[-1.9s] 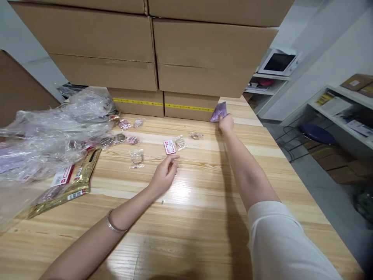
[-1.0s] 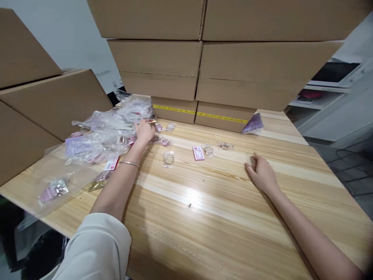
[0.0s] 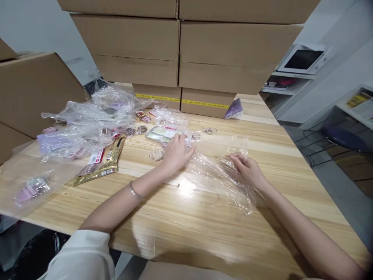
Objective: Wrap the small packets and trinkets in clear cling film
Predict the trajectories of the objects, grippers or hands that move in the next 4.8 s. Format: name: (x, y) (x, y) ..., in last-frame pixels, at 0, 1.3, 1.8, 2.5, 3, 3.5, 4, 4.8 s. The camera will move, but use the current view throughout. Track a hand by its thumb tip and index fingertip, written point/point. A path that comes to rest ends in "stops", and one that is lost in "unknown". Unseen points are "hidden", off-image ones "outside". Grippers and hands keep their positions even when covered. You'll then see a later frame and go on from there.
clear cling film sheet: (220, 173) outside (227, 188) (228, 204) (242, 208) stops
pale green flat packets: (163, 136) (163, 136) (163, 136) (177, 136) (175, 137) (235, 175) (223, 176) (228, 177)
pink trinket in clear wrapper: (198, 177) (198, 177) (198, 177) (198, 177) (198, 177) (198, 177) (200, 179) (161, 147)
left hand: (196, 147)/(188, 140) (247, 134)/(241, 141) (199, 162)/(194, 167) (170, 144)/(174, 132) (169, 140)/(173, 140) (201, 166)/(204, 161) (201, 185)/(210, 165) (220, 185)/(216, 165)

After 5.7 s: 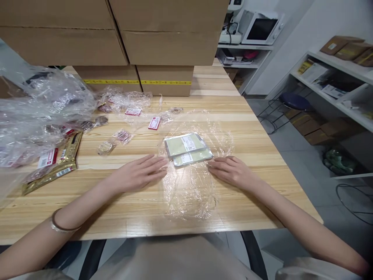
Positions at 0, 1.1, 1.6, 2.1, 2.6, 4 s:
clear cling film sheet: (192, 165) (190, 140) (191, 136) (196, 138) (193, 139) (182, 142)
left hand: (150, 177)/(168, 175) (171, 146)/(174, 151) (184, 138)/(183, 128) (195, 134)/(192, 134) (175, 119)/(172, 111) (166, 158)/(168, 150)
right hand: (216, 172)/(206, 170) (205, 144)/(205, 156) (205, 138)/(211, 150) (212, 139)/(214, 148) (203, 154)/(197, 140) (206, 146)/(206, 153)

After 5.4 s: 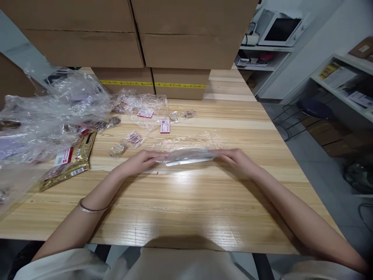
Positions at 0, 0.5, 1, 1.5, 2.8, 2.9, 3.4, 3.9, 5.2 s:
clear cling film sheet: (189, 155) (192, 149) (192, 151) (194, 149) (183, 148) (181, 147) (185, 148) (189, 148) (215, 91)
pale green flat packets: (189, 157) (190, 150) (188, 151) (191, 150) (186, 149) (186, 149) (187, 150) (189, 148) (215, 91)
left hand: (161, 161)/(170, 156) (166, 150)/(154, 157) (188, 170)/(190, 148) (197, 166)/(199, 150) (160, 148)/(154, 152) (155, 149)/(152, 151) (168, 148)/(170, 149) (192, 165)/(189, 143) (159, 126)/(155, 115)
right hand: (218, 155)/(208, 152) (211, 141)/(220, 147) (208, 171)/(207, 161) unknown

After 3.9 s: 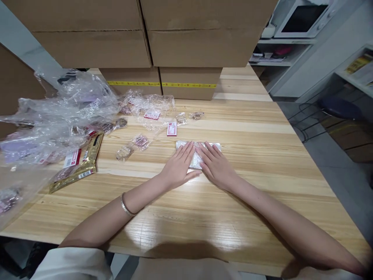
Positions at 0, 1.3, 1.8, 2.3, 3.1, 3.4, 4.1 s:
clear cling film sheet: (198, 154) (226, 91) stops
pale green flat packets: (198, 154) (226, 91) stops
clear cling film sheet: (150, 105) (148, 105) (193, 107) (176, 182) (187, 179) (206, 166) (204, 159)
left hand: (201, 171)/(198, 147) (166, 128)/(161, 117) (157, 99)/(165, 117) (162, 124)/(162, 128) (155, 136)/(176, 144) (172, 163)/(169, 172) (165, 156)/(161, 165)
right hand: (200, 164)/(195, 147) (226, 98)/(236, 89) (209, 134)/(209, 99) (198, 151)/(197, 152) (201, 139)/(200, 138) (228, 124)/(228, 107) (247, 120)/(253, 93)

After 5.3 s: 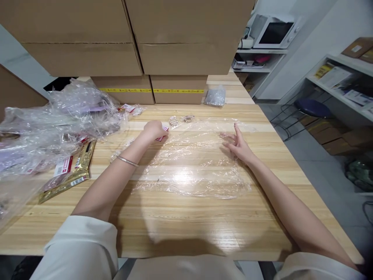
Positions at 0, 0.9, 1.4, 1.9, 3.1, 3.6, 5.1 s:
clear cling film sheet: (195, 159) (195, 159) (202, 151) (209, 150) (189, 163) (189, 159) (194, 155)
small red and white packet: (165, 129) (202, 160) (202, 160) (202, 159) (194, 173) (193, 166) (196, 156)
small red and white packet: (162, 137) (202, 157) (202, 157) (201, 159) (194, 173) (193, 166) (196, 156)
left hand: (167, 136)/(161, 134) (178, 196)/(192, 171) (168, 144)/(167, 145) (203, 174)/(210, 151) (155, 180)/(163, 176) (157, 159)/(153, 169) (173, 160)/(179, 158)
right hand: (224, 143)/(236, 121) (222, 198)/(202, 183) (231, 147)/(232, 146) (202, 173)/(203, 147) (226, 176)/(212, 170) (219, 157)/(224, 168) (219, 162)/(210, 158)

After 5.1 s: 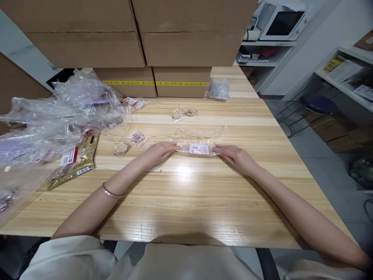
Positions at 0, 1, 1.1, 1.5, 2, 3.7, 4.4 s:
clear cling film sheet: (197, 146) (198, 136) (198, 136) (184, 136) (198, 132) (210, 94) hidden
small red and white packet: (199, 149) (198, 137) (198, 137) (191, 138) hidden (211, 96) hidden
small red and white packet: (199, 149) (198, 137) (198, 137) (191, 138) hidden (211, 96) hidden
left hand: (175, 152)/(181, 150) (202, 153)/(199, 135) (201, 153)/(200, 135) (170, 139)/(171, 130) (196, 138)/(206, 127) (142, 119)/(143, 111) (134, 118)/(132, 109)
right hand: (222, 155)/(212, 151) (208, 142)/(213, 143) (210, 133)/(205, 138) (193, 146)/(189, 134) (195, 142)/(189, 140) (214, 93)/(217, 92) (211, 129)/(210, 121)

